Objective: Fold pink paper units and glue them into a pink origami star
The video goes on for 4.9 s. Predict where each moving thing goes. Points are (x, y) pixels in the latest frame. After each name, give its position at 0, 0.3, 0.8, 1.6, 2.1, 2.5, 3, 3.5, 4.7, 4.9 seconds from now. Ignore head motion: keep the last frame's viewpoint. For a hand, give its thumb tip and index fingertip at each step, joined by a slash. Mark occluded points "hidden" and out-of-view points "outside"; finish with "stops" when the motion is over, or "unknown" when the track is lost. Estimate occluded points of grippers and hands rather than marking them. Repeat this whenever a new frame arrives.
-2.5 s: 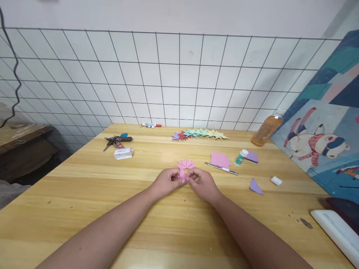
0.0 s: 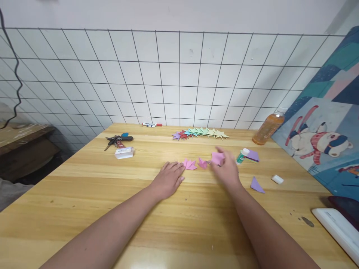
partly assembled pink origami star: (189, 165) (189, 174) (190, 177) stops
green and white glue stick: (242, 155) (242, 155) (239, 149) (200, 168) (198, 166) (199, 166) (199, 163) (203, 162) (201, 163) (205, 163)
left hand: (183, 178)/(188, 168) (186, 184)/(188, 180) (187, 186)/(191, 184) (189, 197)/(194, 177) (190, 197)/(194, 182) (189, 197)/(195, 176) stops
right hand: (213, 160)/(217, 150) (256, 157)/(277, 154) (240, 155)/(240, 149) (198, 169)/(200, 166) (196, 170)/(198, 165) (196, 169)/(199, 164) (197, 166)/(200, 163) (202, 163)/(204, 160) (200, 165)/(201, 161) (203, 164)/(205, 161)

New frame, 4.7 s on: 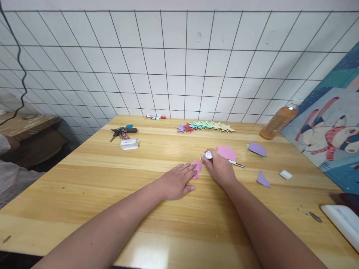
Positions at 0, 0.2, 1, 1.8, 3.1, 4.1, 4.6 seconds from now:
small folded pink paper unit: (204, 154) (204, 154) (204, 154) (204, 154) (206, 156) (202, 168) (201, 168)
partly assembled pink origami star: (196, 169) (197, 169) hidden (197, 170) (198, 175) stops
green and white glue stick: (206, 156) (211, 156) (205, 162) (253, 146) (249, 149) stops
right hand: (205, 158)/(206, 154) (208, 156)/(210, 154) (201, 164)/(204, 161) (246, 147)/(249, 146) (209, 156)/(207, 153) (207, 167)/(205, 165) (206, 167)/(202, 167)

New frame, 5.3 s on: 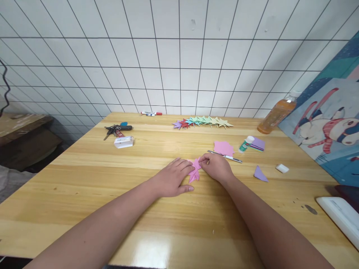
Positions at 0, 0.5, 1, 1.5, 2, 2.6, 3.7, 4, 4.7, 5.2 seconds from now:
partly assembled pink origami star: (194, 174) (194, 174) (195, 175) (195, 175) (194, 174) (189, 163) (187, 162) (183, 164) (184, 166) (182, 167)
left hand: (193, 190)/(197, 170) (194, 190)/(197, 169) (196, 189)/(200, 169) (196, 186)/(201, 171) (196, 187)/(202, 171) (186, 170)/(185, 160) (184, 163)/(180, 146) (184, 167)/(179, 142) (187, 167)/(183, 146) (189, 169)/(184, 148)
right hand: (203, 164)/(200, 164) (203, 164)/(200, 164) (202, 164)/(200, 164) (197, 160)/(202, 161) (196, 155)/(202, 160) (200, 162)/(201, 163) (199, 162)/(199, 164) (196, 165)/(195, 166) (186, 169)/(186, 163) (188, 168)/(187, 167)

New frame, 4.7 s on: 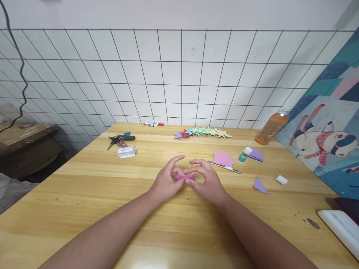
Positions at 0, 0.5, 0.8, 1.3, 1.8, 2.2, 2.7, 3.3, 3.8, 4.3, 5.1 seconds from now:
partly assembled pink origami star: (185, 176) (183, 178) (183, 178) (185, 175) (185, 180) (184, 182) (183, 185) (191, 160) (191, 160) (191, 160) (190, 170)
left hand: (188, 178)/(184, 157) (190, 180)/(185, 158) (191, 179)/(185, 159) (187, 177)/(183, 159) (187, 174)/(182, 159) (186, 173)/(181, 160) (185, 171)/(179, 160) (182, 172)/(182, 166) (191, 190)/(194, 170) (187, 180)/(192, 172) (179, 180)/(187, 181)
right hand: (187, 180)/(187, 174) (189, 179)/(188, 177) (188, 178)/(188, 179) (190, 176)/(188, 165) (184, 181)/(190, 181) (184, 179)/(190, 183) (185, 184)/(191, 186) (199, 173)/(199, 165) (202, 170)/(199, 168) (196, 176)/(187, 171) (221, 163)/(220, 164)

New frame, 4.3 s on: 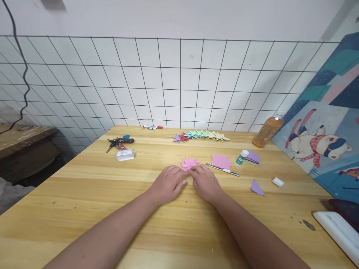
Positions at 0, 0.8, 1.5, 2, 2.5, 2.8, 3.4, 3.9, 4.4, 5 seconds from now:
partly assembled pink origami star: (189, 164) (188, 172) (182, 161) stops
pink square paper sheet: (221, 161) (218, 159) (218, 159) (190, 173) (184, 177) (185, 177) stops
left hand: (186, 182)/(190, 175) (178, 182)/(185, 183) (181, 180)/(181, 167) (183, 171)/(187, 177) (186, 176)/(186, 177) (185, 175)/(187, 181) (186, 178)/(185, 183) (184, 179)/(184, 185) stops
right hand: (194, 178)/(186, 173) (219, 165)/(218, 166) (210, 163)/(206, 160) (195, 182)/(186, 180) (191, 182)/(187, 180) (189, 179)/(189, 180) (189, 178)/(187, 175) (189, 177)/(188, 178) (189, 177)/(188, 179) (190, 176)/(190, 181)

